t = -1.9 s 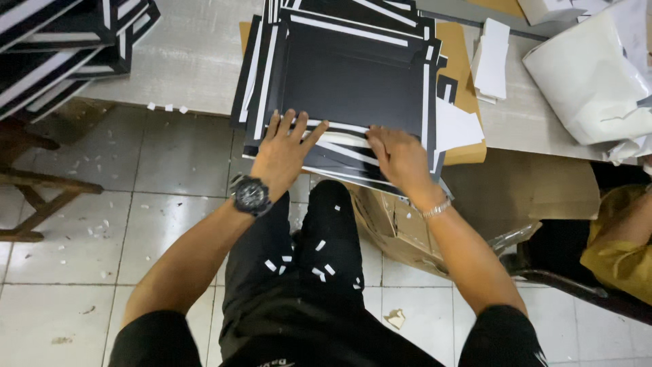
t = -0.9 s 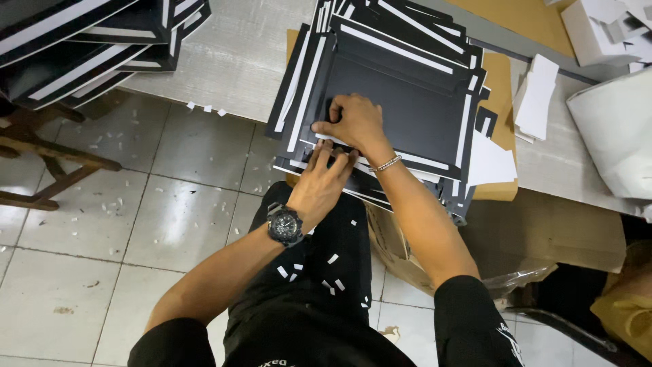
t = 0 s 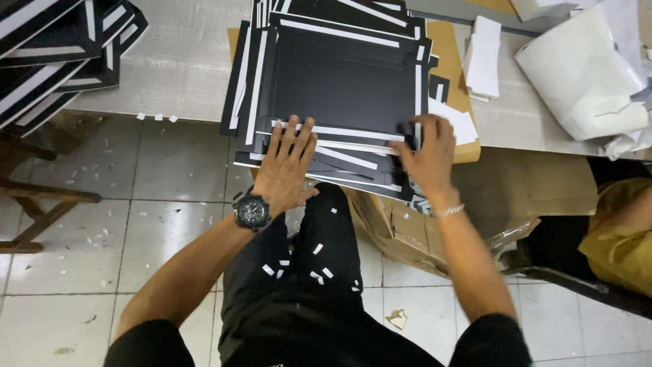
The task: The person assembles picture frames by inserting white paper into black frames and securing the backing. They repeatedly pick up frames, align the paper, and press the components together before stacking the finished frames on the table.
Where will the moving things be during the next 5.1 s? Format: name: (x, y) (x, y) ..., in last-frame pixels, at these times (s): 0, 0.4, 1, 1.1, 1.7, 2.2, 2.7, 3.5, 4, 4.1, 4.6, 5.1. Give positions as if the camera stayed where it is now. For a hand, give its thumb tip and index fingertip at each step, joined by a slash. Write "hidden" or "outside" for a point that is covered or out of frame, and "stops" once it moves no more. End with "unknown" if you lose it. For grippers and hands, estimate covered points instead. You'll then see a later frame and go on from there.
black and white cardboard frame blank with taped flaps: (343, 82) (345, 76) (342, 68) (343, 71) (336, 73) (331, 77) (335, 82) (313, 86) (351, 102) (345, 92) (339, 77) (340, 67)
left hand: (314, 188)/(315, 135) (310, 150)/(327, 125) (312, 155)/(321, 121) (311, 169)/(318, 122) (318, 139)/(327, 115) (261, 120)/(239, 103) (256, 125)/(244, 113) (246, 70)/(217, 49) (313, 83)/(278, 38) (333, 166)/(324, 115) (301, 138)/(300, 136) (307, 111)/(312, 90)
right hand: (386, 147)/(410, 121) (360, 170)/(363, 136) (357, 166)/(360, 130) (344, 176)/(357, 132) (423, 138)/(431, 125) (400, 150)/(398, 152) (386, 147)/(386, 159) (386, 188)/(404, 175) (388, 163)/(374, 141) (380, 162)/(367, 139) (360, 150)/(363, 148) (339, 141)/(339, 97)

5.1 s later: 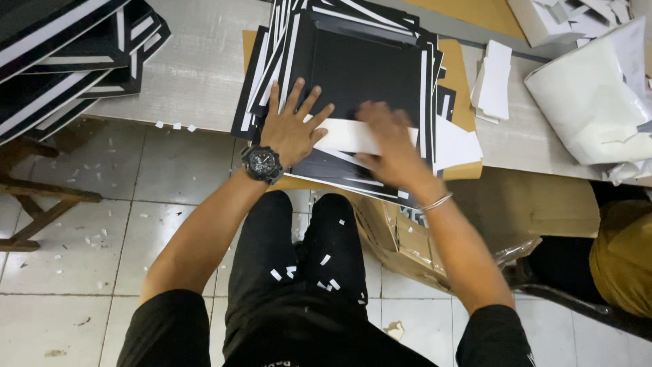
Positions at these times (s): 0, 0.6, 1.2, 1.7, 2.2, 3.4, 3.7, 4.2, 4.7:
left hand: (327, 124)/(332, 104) (325, 130)/(331, 106) (321, 143)/(328, 115) (320, 133)/(330, 116) (317, 130)/(328, 124) (310, 157)/(327, 137) (318, 150)/(332, 131) (322, 118)/(329, 107) (326, 120)/(324, 118)
right hand: (356, 155)/(359, 112) (365, 178)/(375, 141) (371, 142)/(384, 120) (347, 137)/(351, 128) (367, 140)/(370, 132) (370, 173)/(374, 143) (387, 167)/(394, 144) (356, 130)/(359, 120) (367, 128)/(368, 119)

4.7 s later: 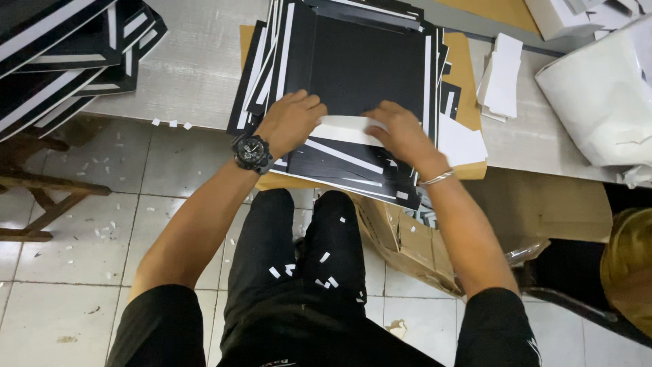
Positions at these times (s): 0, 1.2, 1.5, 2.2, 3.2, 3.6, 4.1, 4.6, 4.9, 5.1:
black and white cardboard frame blank with taped flaps: (361, 71) (359, 82) (359, 83) (379, 109) (351, 94) (355, 89) (357, 88) (350, 91) (347, 89) (342, 89)
left hand: (323, 119)/(322, 117) (311, 148)/(328, 132) (351, 151)/(346, 121) (279, 89)/(313, 70) (307, 133)/(309, 116) (303, 123)/(317, 102) (311, 126)/(317, 103) (315, 142)/(325, 88) (316, 146)/(313, 121) (310, 146)/(310, 125)
right hand: (365, 128)/(366, 119) (383, 161)/(398, 132) (409, 157)/(416, 133) (467, 152)/(452, 139) (385, 157)/(391, 138) (370, 156)/(374, 113) (347, 175)/(357, 137) (367, 150)/(378, 124) (342, 147)/(342, 118) (341, 143)/(336, 116)

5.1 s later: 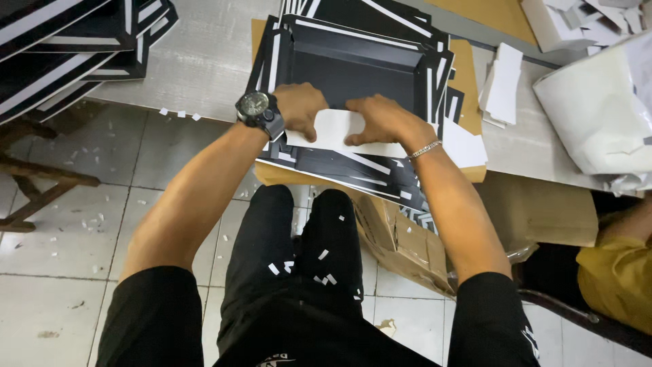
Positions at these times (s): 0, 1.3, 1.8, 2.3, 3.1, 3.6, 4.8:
black and white cardboard frame blank with taped flaps: (352, 87) (363, 86) (361, 85) (361, 96) (365, 95) (363, 93) (362, 90)
left hand: (318, 142)/(319, 121) (309, 127)/(325, 121) (312, 132)/(326, 127) (301, 161)/(328, 135) (300, 164)/(328, 137) (331, 164)/(337, 134) (317, 120)/(320, 121)
right hand: (350, 140)/(345, 113) (389, 147)/(391, 134) (399, 146)/(395, 142) (364, 187)/(381, 145) (396, 169)/(402, 145) (379, 175)/(399, 134) (384, 132)/(384, 128)

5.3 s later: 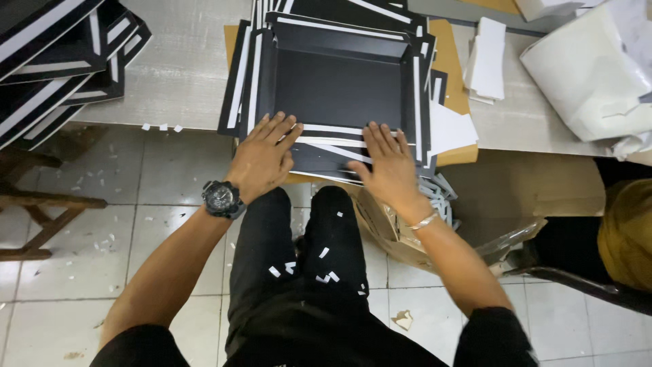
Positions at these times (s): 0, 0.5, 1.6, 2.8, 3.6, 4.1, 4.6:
black and white cardboard frame blank with taped flaps: (339, 87) (340, 88) (343, 107) (287, 127) (256, 323) (180, 295) (122, 308)
left hand: (289, 151)/(304, 127) (290, 147)/(302, 126) (271, 158)/(256, 142) (313, 170)/(330, 152) (224, 264)/(222, 257) (156, 255)/(152, 227) (129, 280)/(147, 254)
right hand: (346, 163)/(362, 129) (355, 158)/(369, 127) (403, 173)/(406, 174) (383, 182)/(391, 165) (235, 250)/(230, 243) (167, 222)/(167, 223) (209, 238)/(204, 210)

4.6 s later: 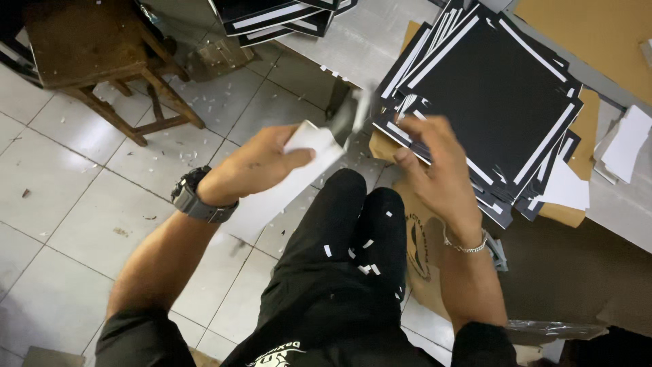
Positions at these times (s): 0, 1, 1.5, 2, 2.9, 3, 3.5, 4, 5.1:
black and white cardboard frame blank with taped flaps: (285, 178) (309, 191) (302, 211) (303, 211) (298, 206) (299, 208) (307, 204) (317, 212) (330, 180)
left hand: (308, 157)/(315, 150) (349, 184)/(348, 188) (340, 211)/(335, 219) (352, 217)/(350, 222) (355, 216)/(360, 204) (354, 216)/(360, 205) (353, 205)/(355, 195) (349, 201)/(343, 199) (266, 162)/(260, 96)
right hand: (393, 149)/(395, 129) (373, 189)/(372, 178) (361, 228)/(362, 217) (365, 234)/(366, 222) (363, 234)/(368, 219) (362, 230)/(368, 218) (362, 203)/(361, 202) (362, 192)/(366, 182) (365, 143)/(370, 131)

